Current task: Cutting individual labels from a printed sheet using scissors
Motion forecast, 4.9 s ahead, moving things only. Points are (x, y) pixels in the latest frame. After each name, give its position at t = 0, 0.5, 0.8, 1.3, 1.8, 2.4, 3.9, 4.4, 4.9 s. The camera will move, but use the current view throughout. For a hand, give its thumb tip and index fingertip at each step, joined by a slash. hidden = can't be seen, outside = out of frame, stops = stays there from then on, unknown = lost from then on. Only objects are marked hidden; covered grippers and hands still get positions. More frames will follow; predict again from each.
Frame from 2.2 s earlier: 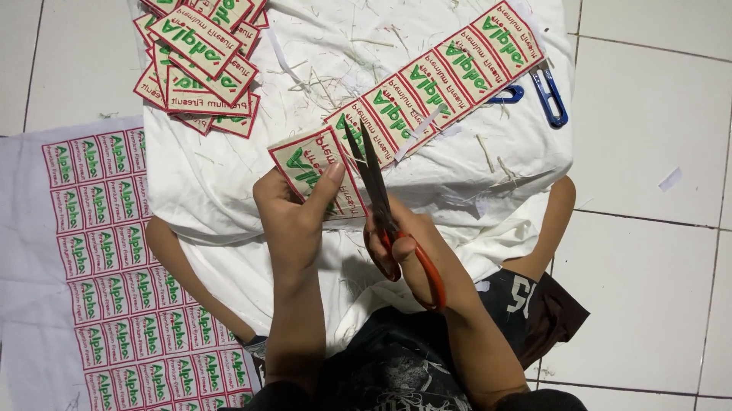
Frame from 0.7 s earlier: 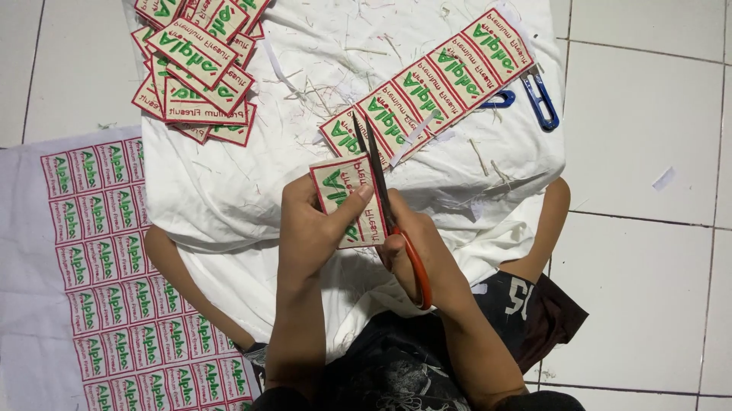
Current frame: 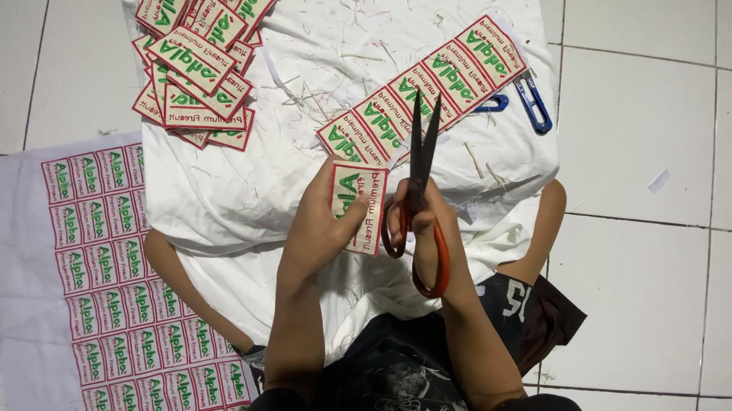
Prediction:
red-handled scissors: (416, 194) (451, 186) (478, 188) (420, 198) (381, 223) (382, 221) (382, 220) (388, 218) (392, 217)
single Alpha label: (357, 208) (364, 196) (388, 166) (331, 171) (309, 170) (312, 173) (315, 179) (326, 184) (335, 186)
left hand: (367, 189)/(368, 171) (365, 191)/(321, 132) (389, 218)/(341, 123) (372, 185)/(370, 192) (362, 174)/(350, 189) (366, 182)/(350, 195) (373, 192)/(349, 165) (382, 201)/(360, 169) (384, 207)/(363, 170)
right hand: (428, 215)/(394, 201) (400, 197)/(424, 179) (433, 186)/(456, 175) (435, 217)/(392, 199) (388, 243)/(353, 226) (387, 246)/(355, 237) (390, 252)/(370, 242) (394, 253)/(370, 242) (396, 242)/(370, 225)

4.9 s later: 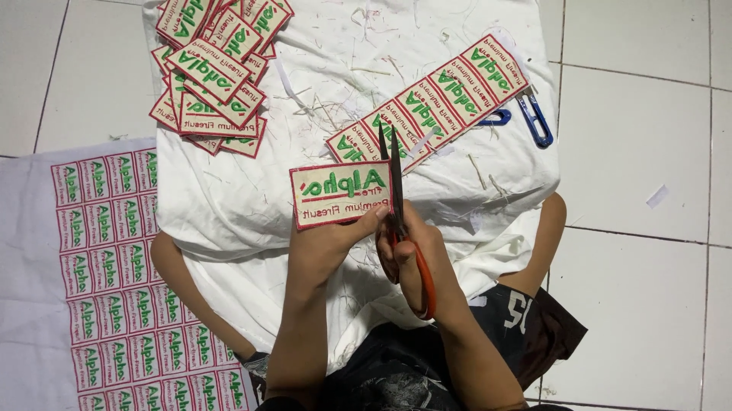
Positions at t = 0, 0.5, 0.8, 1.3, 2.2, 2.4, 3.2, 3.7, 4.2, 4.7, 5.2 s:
red-handled scissors: (397, 224) (445, 192) (442, 193) (410, 212) (402, 236) (390, 234) (417, 224) (416, 223) (387, 235) (381, 224) (377, 220)
single Alpha label: (341, 194) (353, 181) (305, 136) (229, 98) (222, 75) stops
strip of Alpha labels: (429, 110) (429, 110) (429, 110) (429, 110) (405, 113) (400, 111) (428, 125) (407, 86) (390, 125) (400, 125) (407, 133)
left hand: (388, 216)/(367, 180) (394, 210)/(366, 183) (329, 163)/(327, 172) (243, 115)/(180, 112) (330, 148)/(328, 154) (350, 148)/(316, 134) (328, 192)/(344, 148) (331, 144)/(322, 181) (338, 163)/(328, 128) (348, 176)/(332, 145) (361, 184)/(339, 148)
right hand: (401, 247)/(375, 231) (462, 212)/(419, 202) (454, 205)/(420, 200) (412, 221)/(396, 227) (404, 236)/(391, 257) (393, 240)/(389, 268) (408, 232)/(406, 247) (409, 230)/(401, 239) (398, 234)/(370, 247) (385, 229)/(372, 253) (384, 224)/(370, 245)

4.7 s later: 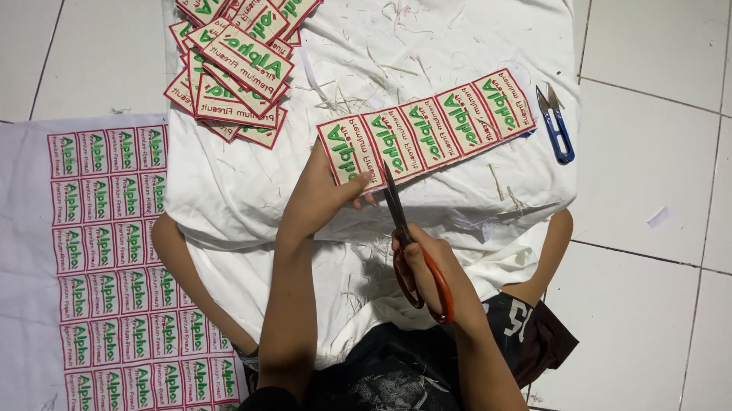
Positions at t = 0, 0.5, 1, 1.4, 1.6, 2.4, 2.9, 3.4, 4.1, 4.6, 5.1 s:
red-handled scissors: (401, 231) (398, 226) (398, 222) (400, 221) (399, 223) (397, 220) (400, 224) (399, 218) stops
strip of Alpha labels: (428, 130) (434, 139) (436, 138) (435, 139) (436, 140) (439, 139) (437, 143) (436, 147) (436, 147) (435, 156) (433, 159)
left hand: (371, 177)/(355, 144) (384, 187)/(362, 148) (386, 185)/(364, 146) (385, 185)/(365, 145) (386, 186)/(366, 147) (385, 185)/(364, 151) (378, 162)/(379, 165) (372, 170)/(378, 175) stops
right hand: (408, 237)/(387, 257) (409, 232)/(387, 250) (409, 234)/(387, 247) (413, 233)/(381, 244) (412, 232)/(383, 245) (405, 227)/(387, 241) (413, 228)/(387, 243) (406, 224)/(388, 239) (400, 217)/(386, 232) (417, 204)/(389, 234) (411, 206)/(379, 225)

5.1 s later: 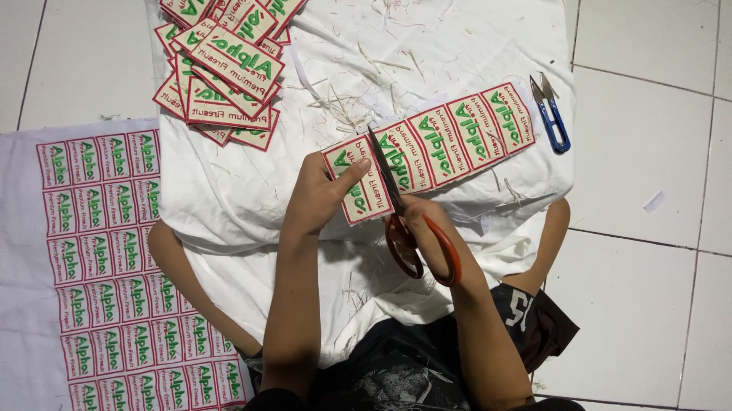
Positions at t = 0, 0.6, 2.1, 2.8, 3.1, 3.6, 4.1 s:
red-handled scissors: (399, 210) (400, 224) (393, 205) (391, 205) (389, 205) (386, 203) (418, 176)
strip of Alpha labels: (430, 151) (422, 147) (428, 152) (427, 151) (427, 150) (439, 147) (453, 141)
single Alpha label: hidden hidden hidden hidden hidden (351, 185) (357, 169)
left hand: (370, 163)/(373, 167) (362, 152)/(370, 158) (365, 165)/(370, 170) (362, 165)/(369, 170) (361, 164)/(367, 170) (361, 164)/(366, 172) (358, 152)/(360, 168)
right hand: (410, 199)/(379, 219) (431, 218)/(373, 236) (414, 196)/(363, 217) (407, 197)/(362, 216) (399, 202)/(371, 213) (393, 198)/(368, 212) (406, 184)/(397, 186)

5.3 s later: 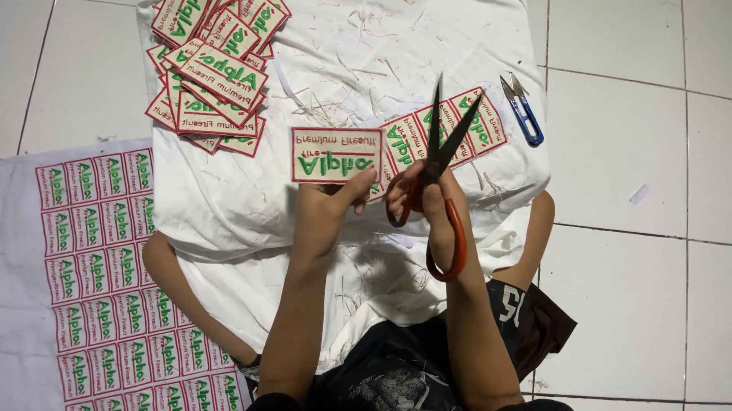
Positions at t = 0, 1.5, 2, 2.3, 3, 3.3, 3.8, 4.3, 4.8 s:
red-handled scissors: (431, 176) (379, 200) (378, 201) (382, 200) (384, 193) (386, 191) (431, 175) (429, 173) (388, 200)
single Alpha label: (336, 155) (319, 153) (318, 154) (325, 159) (332, 167) (338, 168) (353, 168) (342, 168) (350, 147)
left hand: (370, 175)/(364, 178) (363, 158)/(355, 164) (359, 158)/(356, 171) (368, 166)/(362, 180) (375, 171)/(366, 190) (373, 180)/(365, 196) (393, 179)/(376, 200) (378, 184)/(371, 208) (375, 179)/(362, 172)
right hand: (432, 182)/(403, 177) (389, 217)/(363, 224) (386, 223)/(366, 227) (387, 218)/(367, 224) (383, 219)/(370, 218) (384, 211)/(372, 211) (452, 179)/(407, 177) (425, 178)/(404, 174) (386, 206)/(366, 200)

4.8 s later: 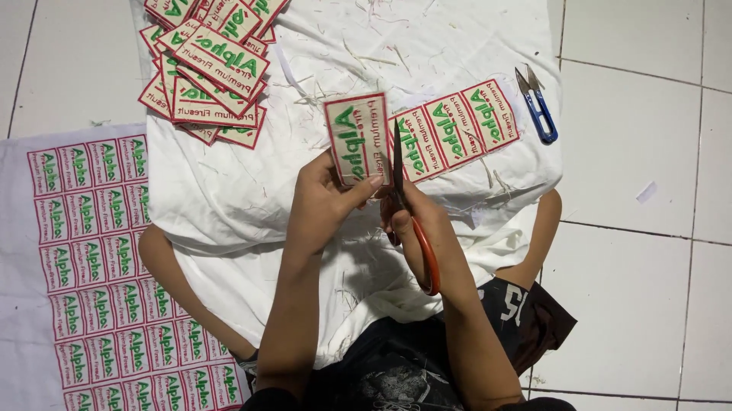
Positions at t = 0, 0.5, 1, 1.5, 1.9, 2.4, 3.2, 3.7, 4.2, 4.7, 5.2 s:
red-handled scissors: (397, 201) (391, 207) (391, 204) (391, 203) (390, 206) (388, 205) (390, 203) (395, 200) (416, 195) (442, 185) (454, 181)
single Alpha label: (358, 142) (332, 132) (332, 131) (333, 132) (333, 133) (326, 129) (345, 140) (356, 144) (360, 140) (377, 160) (385, 163)
left hand: (383, 176)/(370, 168) (366, 169)/(350, 165) (368, 167)/(352, 165) (368, 167)/(352, 165) (367, 167)/(350, 166) (362, 164)/(346, 164) (374, 177)/(357, 175) (379, 179)/(364, 177) (371, 172)/(364, 157) (355, 171)/(357, 172) (382, 188)/(386, 191)
right hand: (396, 209)/(374, 199) (403, 224)/(366, 216) (399, 225)/(372, 228) (401, 228)/(371, 227) (396, 233)/(378, 225) (410, 234)/(369, 229) (393, 235)/(376, 222) (397, 229)/(381, 221) (429, 214)/(390, 203) (432, 190)/(415, 190) (432, 179)/(424, 184)

